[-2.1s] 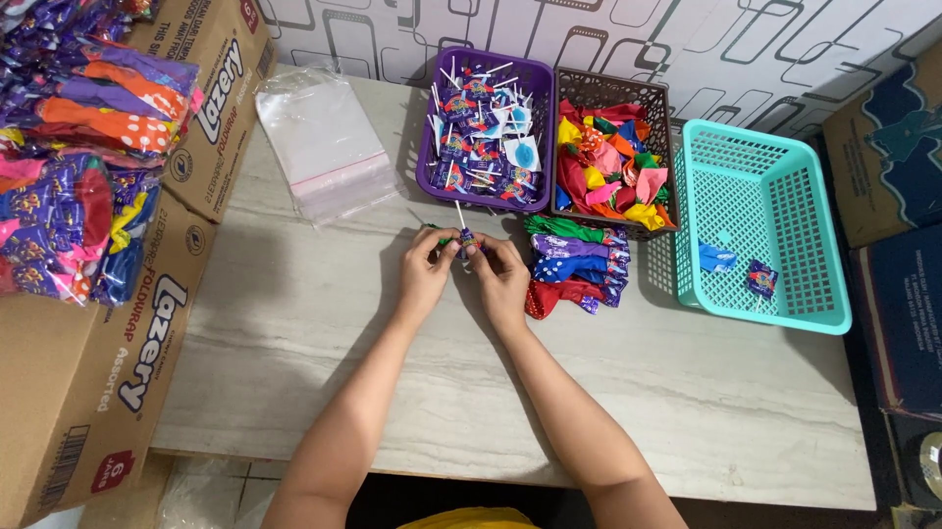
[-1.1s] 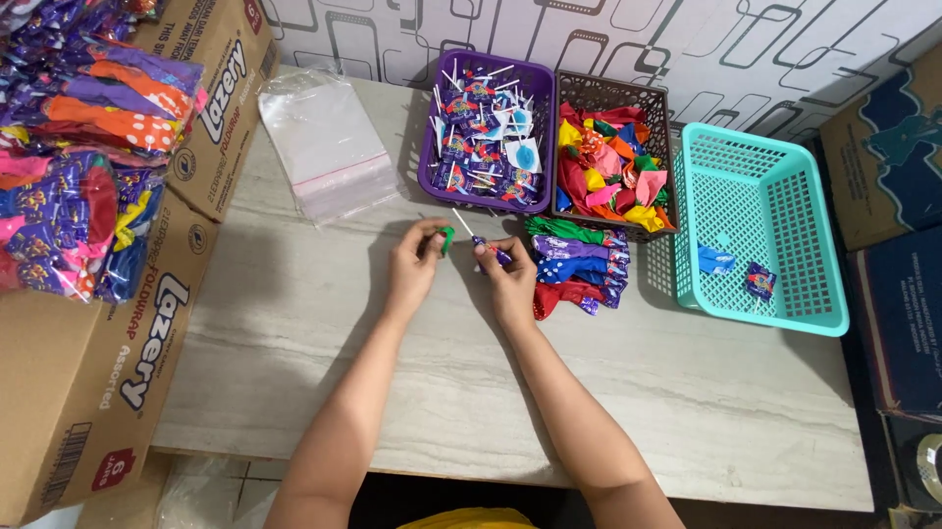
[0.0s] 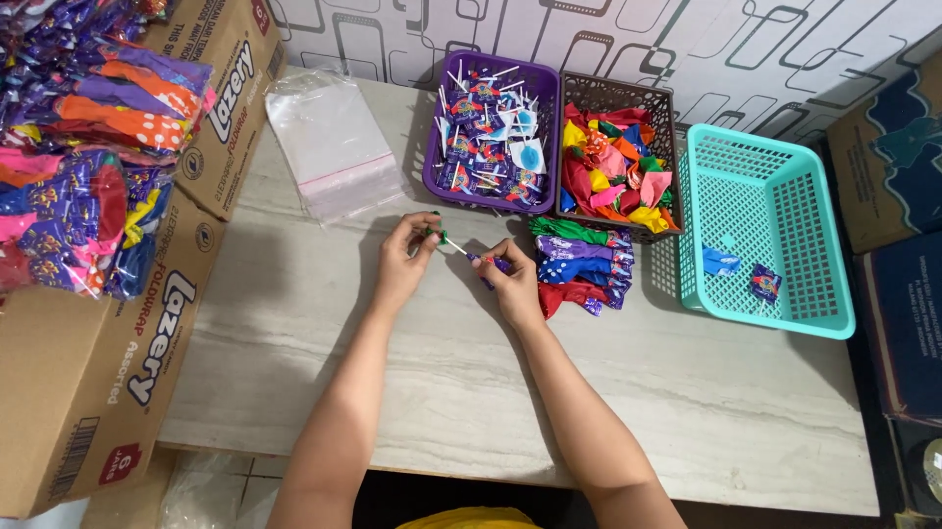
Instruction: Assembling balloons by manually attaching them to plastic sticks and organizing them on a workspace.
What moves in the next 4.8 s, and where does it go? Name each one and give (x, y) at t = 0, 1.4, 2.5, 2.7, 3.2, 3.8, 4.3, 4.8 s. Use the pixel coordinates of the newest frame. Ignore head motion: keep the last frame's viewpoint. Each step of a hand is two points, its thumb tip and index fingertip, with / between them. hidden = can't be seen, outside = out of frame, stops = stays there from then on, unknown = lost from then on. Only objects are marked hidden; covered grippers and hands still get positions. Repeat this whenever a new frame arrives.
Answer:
green balloon: (440, 235) (451, 224) (463, 214) (467, 215) (467, 216) (467, 215) (474, 212) (480, 219)
left hand: (438, 234)/(437, 220) (475, 254)/(486, 243) (475, 256)/(471, 245) (475, 263)/(469, 248) (480, 272)/(471, 246) (479, 269)/(468, 247) (468, 261)/(464, 232) (469, 271)/(470, 242)
right hand: (472, 261)/(478, 261) (480, 253)/(491, 236) (482, 254)/(485, 241) (481, 254)/(486, 243) (483, 253)/(487, 244) (487, 251)/(489, 242) (481, 253)/(487, 230) (485, 251)/(485, 248)

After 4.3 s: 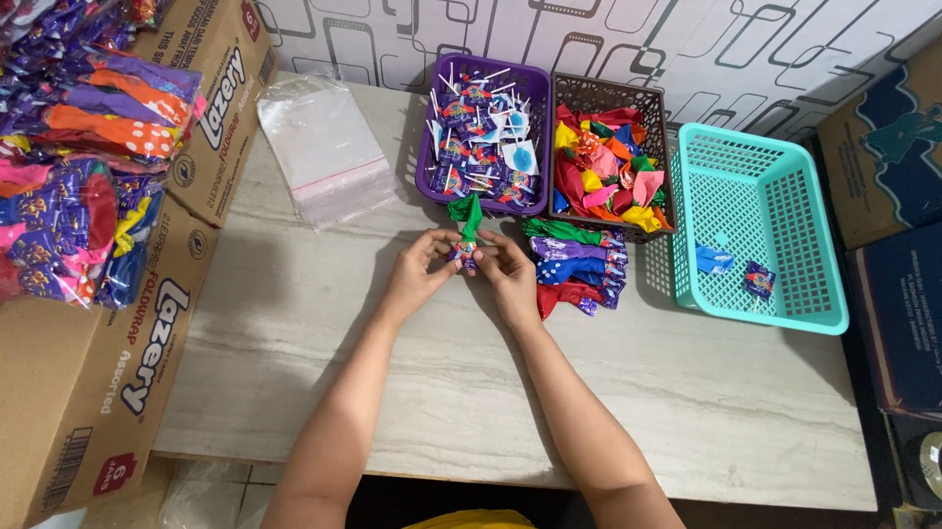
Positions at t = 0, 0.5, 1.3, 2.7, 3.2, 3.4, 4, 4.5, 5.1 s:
green balloon: (467, 215) (473, 221) (473, 223) (450, 224) (482, 208) (461, 213) (445, 253) (447, 249) (439, 245)
purple-wrapped lollipop: (465, 256) (467, 262) (461, 255) (467, 268) (486, 255) (482, 258) (490, 260) stops
left hand: (462, 263)/(458, 234) (463, 273)/(463, 244) (469, 264)/(457, 240) (459, 253)/(459, 252) (475, 266)/(476, 266) (448, 246)/(447, 240) (444, 245)/(446, 239) (442, 240)/(444, 235) (428, 232)/(433, 230)
right hand: (475, 254)/(480, 232) (478, 253)/(479, 250) (481, 251)/(476, 256) (473, 264)/(471, 254) (490, 248)/(491, 244) (486, 250)/(484, 241) stops

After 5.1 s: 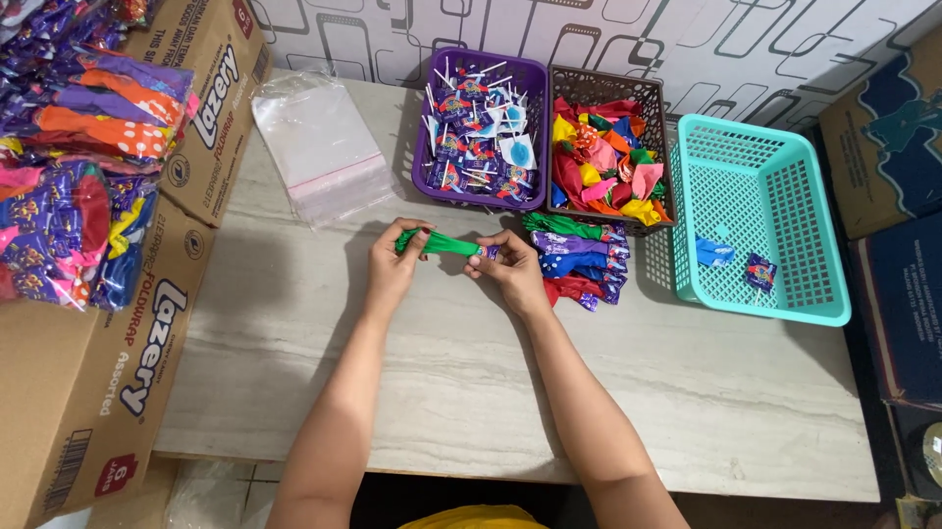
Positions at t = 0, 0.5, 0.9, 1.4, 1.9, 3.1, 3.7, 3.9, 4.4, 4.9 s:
green balloon: (436, 242) (436, 240) (432, 240) (450, 220) (448, 216) (442, 221) (454, 210) (457, 202) (466, 207) (464, 209)
purple-wrapped lollipop: (487, 251) (488, 250) (482, 254) (479, 260) (469, 259) (470, 264) (475, 252) (471, 250) (466, 257) (469, 258)
left hand: (425, 229)/(430, 227) (424, 226)/(429, 225) (419, 225)/(418, 222) (444, 239)/(437, 231) (466, 253)/(457, 248) (463, 251)/(464, 253) (470, 256)/(462, 242) (467, 254)/(461, 237) (461, 253)/(454, 242) (466, 256)/(457, 244)

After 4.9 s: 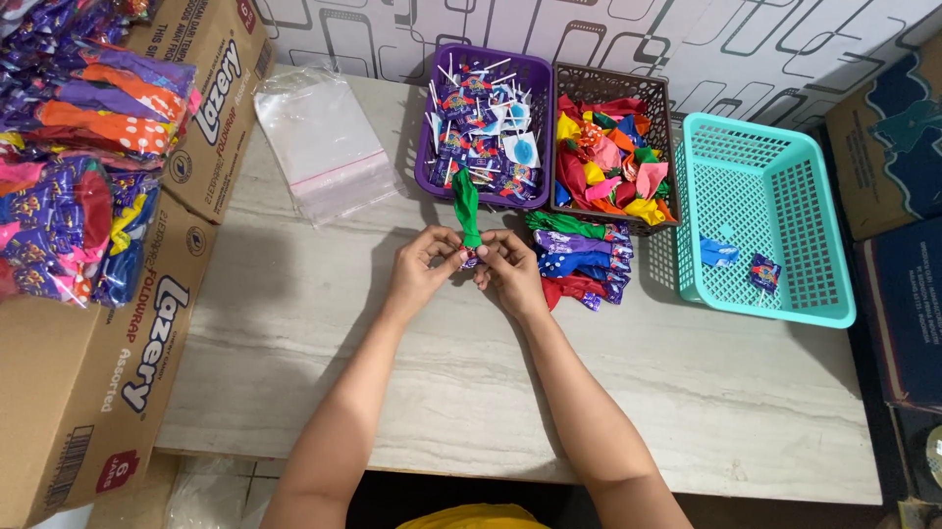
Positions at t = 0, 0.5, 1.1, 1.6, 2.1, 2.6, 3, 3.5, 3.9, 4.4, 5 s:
green balloon: (467, 207) (467, 207) (464, 208) (464, 207) (458, 210) (441, 234) (434, 244) (437, 239) (437, 238) (494, 234) (576, 301)
purple-wrapped lollipop: (471, 257) (471, 258) (473, 255) (467, 254) (471, 256) (465, 273) (471, 277) (485, 257) (486, 253) (546, 239) (607, 309)
left hand: (468, 255)/(459, 243) (465, 254)/(459, 243) (470, 262)/(461, 255) (470, 262)/(459, 245) (469, 260)/(459, 257) (425, 229)/(401, 194) (421, 228)/(423, 222) (408, 223)/(408, 220) (425, 233)/(422, 220) (476, 234)/(475, 218) (556, 298)/(562, 291)
right hand: (480, 248)/(481, 239) (480, 248)/(476, 243) (482, 244)/(480, 247) (479, 245)/(477, 246) (479, 246)/(477, 249) (470, 253)/(466, 256) (467, 256)/(464, 257) (478, 249)/(476, 245) (479, 249)/(476, 243) (549, 249)/(552, 241) (610, 317)/(618, 306)

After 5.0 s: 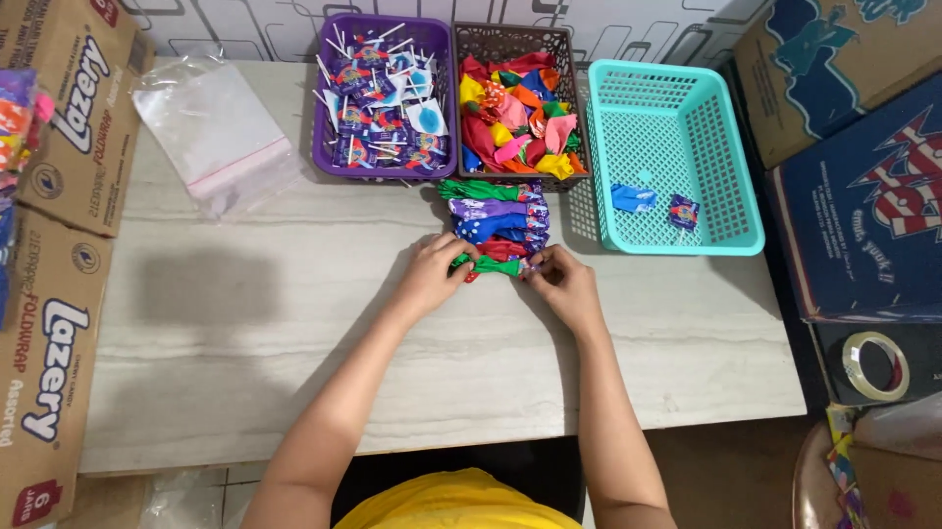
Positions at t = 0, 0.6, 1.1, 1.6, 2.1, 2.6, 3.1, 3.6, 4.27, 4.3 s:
pink balloon: (512, 112) (512, 112) (512, 112) (512, 112) (522, 124) (492, 131) (380, 242) (367, 248) stops
left hand: (470, 265)/(474, 257) (459, 261)/(462, 249) (470, 180)/(473, 161) (494, 111)/(494, 109) (502, 119)/(499, 116) (459, 118)/(455, 111) (335, 223)/(335, 213) (334, 158)/(333, 144) (388, 115)/(392, 106) (388, 114)/(392, 106)
right hand: (525, 276)/(531, 264) (535, 268)/(542, 267) (559, 193)/(559, 191) (517, 124)/(519, 120) (544, 110)/(537, 110) (523, 118)/(523, 110) (397, 227)/(391, 220) (410, 161)/(405, 155) (421, 129)/(436, 115) (422, 128)/(437, 116)

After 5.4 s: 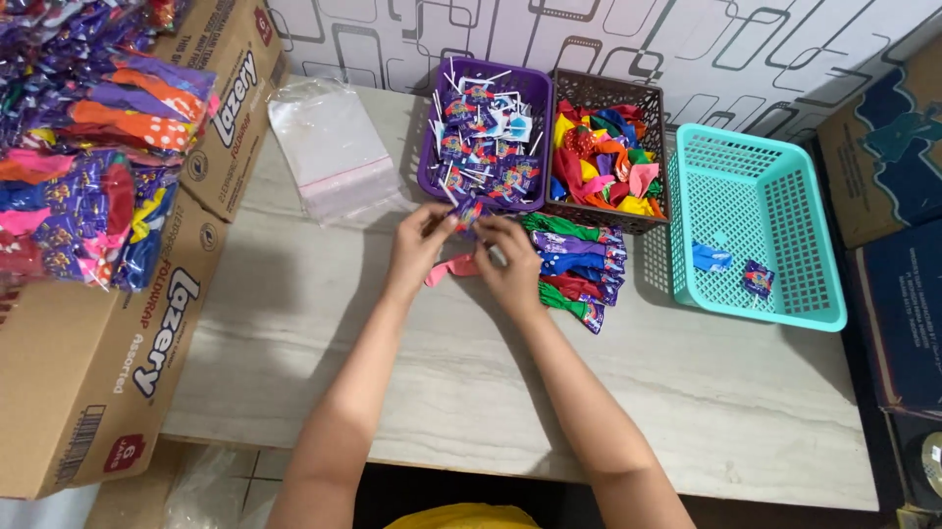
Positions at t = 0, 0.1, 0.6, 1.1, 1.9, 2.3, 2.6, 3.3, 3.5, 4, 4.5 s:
pink balloon: (453, 267) (453, 267) (453, 267) (453, 267) (453, 267) (453, 267) (453, 267) (453, 267) (457, 264) (422, 218) (414, 223)
purple-wrapped lollipop: (467, 215) (457, 225) (463, 233) (464, 233) (464, 243) (466, 246) (463, 246) (478, 244) (482, 243) (482, 244) (468, 264)
left hand: (457, 217)/(455, 209) (447, 226)/(448, 220) (442, 237)/(433, 222) (456, 243)/(453, 226) (457, 247)/(458, 240) (458, 244)/(456, 244) (454, 240)/(452, 243) (445, 246)/(442, 243) (455, 271)/(450, 255) (415, 227)/(429, 224) (422, 230)/(420, 209)
right hand: (479, 242)/(475, 233) (468, 252)/(466, 238) (471, 244)/(475, 235) (466, 248)/(473, 240) (466, 250)/(470, 240) (469, 248)/(473, 246) (463, 250)/(469, 242) (475, 248)/(479, 241) (479, 246)/(482, 238) (478, 249)/(484, 242) (461, 269)/(467, 263)

